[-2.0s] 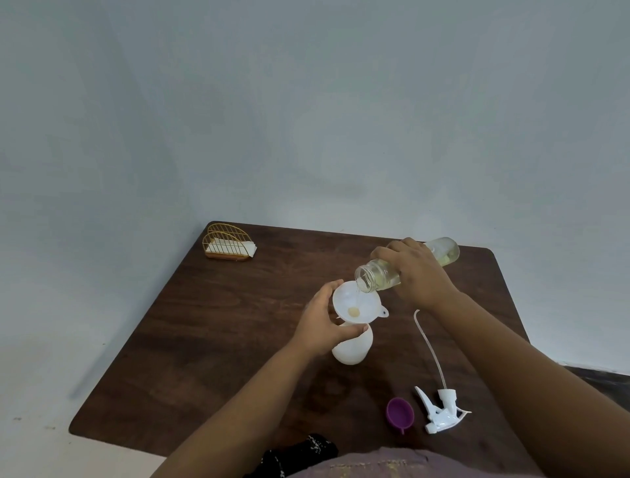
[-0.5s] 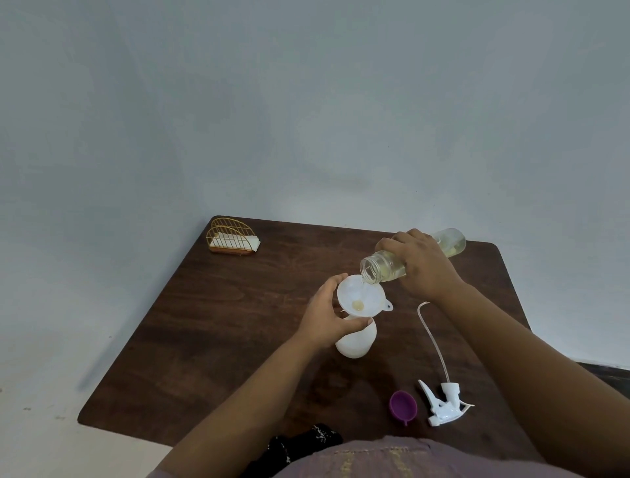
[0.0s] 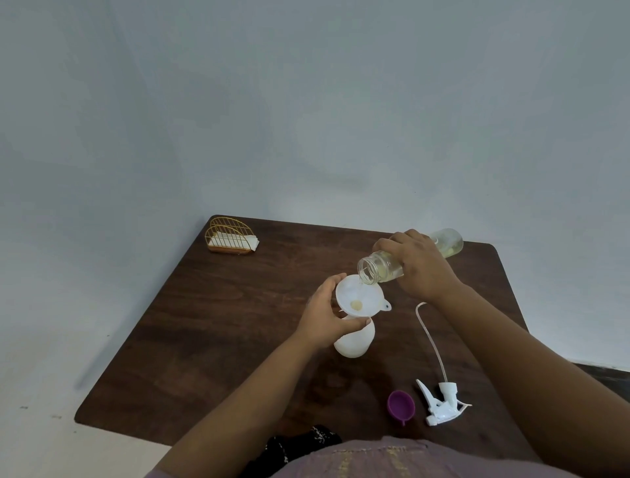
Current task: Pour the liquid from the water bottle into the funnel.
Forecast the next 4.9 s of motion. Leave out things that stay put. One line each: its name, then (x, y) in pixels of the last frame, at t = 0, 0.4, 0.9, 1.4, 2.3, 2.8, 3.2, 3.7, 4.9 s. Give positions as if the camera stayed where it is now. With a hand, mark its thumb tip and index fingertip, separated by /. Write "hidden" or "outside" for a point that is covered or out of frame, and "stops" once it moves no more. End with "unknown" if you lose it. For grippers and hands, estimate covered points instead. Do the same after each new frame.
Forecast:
clear plastic water bottle: (411, 256) (410, 259) (409, 261) (415, 262) (420, 268) (419, 267) (418, 266) stops
right hand: (393, 270)/(376, 253) (395, 271)/(377, 254) (395, 273)/(376, 257) (396, 278)/(380, 256) (401, 281)/(386, 259) (401, 281)/(384, 257) (399, 279)/(383, 255) stops

